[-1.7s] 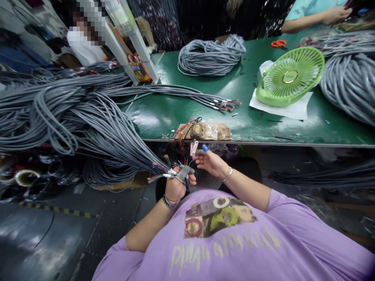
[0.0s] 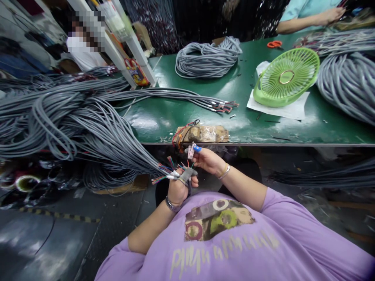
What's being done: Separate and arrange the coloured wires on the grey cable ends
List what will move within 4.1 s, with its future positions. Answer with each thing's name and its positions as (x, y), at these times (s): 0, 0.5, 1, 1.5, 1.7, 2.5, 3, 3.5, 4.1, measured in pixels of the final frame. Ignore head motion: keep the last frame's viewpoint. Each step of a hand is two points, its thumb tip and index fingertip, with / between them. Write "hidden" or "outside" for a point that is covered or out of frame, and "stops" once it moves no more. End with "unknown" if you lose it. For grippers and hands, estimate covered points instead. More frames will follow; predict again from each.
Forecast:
right hand: (194, 144)/(188, 152) (195, 140)/(186, 151) (197, 142)/(187, 154) (188, 170)/(193, 170) (190, 169)/(192, 169) (195, 142)/(189, 151) (195, 139)/(187, 150) (197, 139)/(187, 149) (199, 146)/(192, 157)

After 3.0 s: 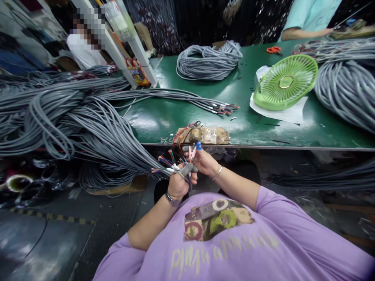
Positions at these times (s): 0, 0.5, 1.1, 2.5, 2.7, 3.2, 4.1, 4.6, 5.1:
bunch of grey cables with coloured wire ends: (165, 167) (166, 169) (165, 174) (164, 174) (165, 173) (160, 176) (162, 180) stops
left hand: (191, 164)/(194, 169) (193, 165)/(195, 171) (186, 169)/(188, 171) (192, 169)/(193, 166) (193, 168)/(194, 166) (183, 173)/(183, 167) (185, 178)/(184, 174) (187, 181)/(186, 173) (187, 183)/(189, 186)
right hand: (196, 140)/(188, 152) (198, 140)/(188, 150) (200, 148)/(192, 159) (195, 141)/(187, 151) (195, 140)/(188, 150) (198, 150)/(194, 160) (188, 169)/(192, 173) (193, 171)/(194, 173) (194, 175)/(194, 176)

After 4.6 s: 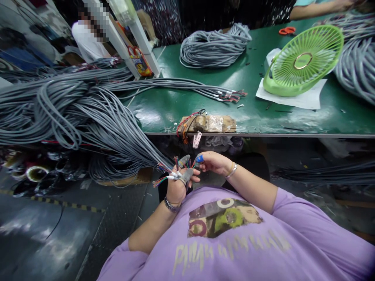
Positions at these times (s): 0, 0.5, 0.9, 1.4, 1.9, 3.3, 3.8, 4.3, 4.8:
bunch of grey cables with coloured wire ends: (168, 169) (166, 170) (167, 170) (164, 158) (168, 155) (168, 167) (171, 169) (173, 166) (172, 165)
left hand: (192, 169)/(190, 162) (191, 171)/(193, 174) (192, 172)/(195, 170) (192, 156)/(196, 154) (194, 155)/(198, 154) (195, 164)/(198, 162) (195, 166)/(198, 167) (196, 164)/(196, 174) (196, 164)/(194, 168)
right hand: (197, 160)/(199, 162) (198, 164)/(199, 165) (196, 156)/(199, 160) (201, 128)/(190, 140) (201, 128)/(191, 139) (201, 155)/(199, 155) (196, 161)/(199, 161) (197, 154)/(200, 157) (195, 161)/(197, 160)

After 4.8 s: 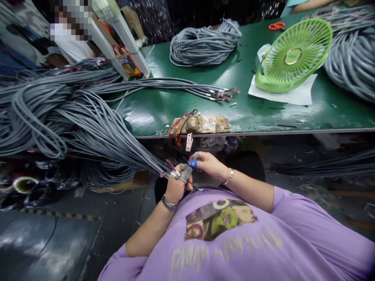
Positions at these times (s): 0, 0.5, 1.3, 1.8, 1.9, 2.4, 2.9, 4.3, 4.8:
bunch of grey cables with coloured wire ends: (165, 170) (162, 168) (165, 172) (160, 172) (160, 172) (162, 171) (159, 165) (160, 160) (162, 161)
left hand: (190, 168)/(189, 172) (184, 164)/(186, 172) (193, 174)/(191, 179) (186, 168)/(187, 177) (186, 168)/(187, 178) (189, 169)/(189, 179) (186, 163)/(185, 172) (190, 160)/(189, 165) (192, 161)/(191, 165)
right hand: (189, 165)/(192, 163) (187, 164)/(192, 165) (187, 169)/(190, 170) (190, 168)/(193, 169) (190, 166)/(192, 166) (187, 166)/(190, 165) (196, 143)/(196, 151) (194, 131)/(189, 145) (192, 129)/(188, 141)

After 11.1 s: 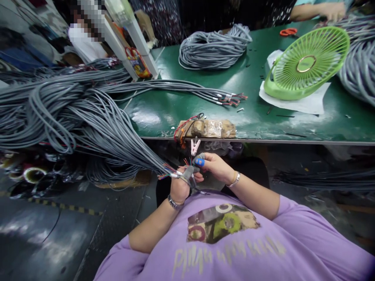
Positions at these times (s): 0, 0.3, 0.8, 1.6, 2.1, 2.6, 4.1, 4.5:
right hand: (196, 162)/(197, 164) (191, 164)/(193, 165) (189, 164)/(195, 165) (192, 165)/(196, 166) (192, 164)/(197, 166) (202, 142)/(195, 153) (198, 137)/(190, 147) (198, 137)/(191, 147)

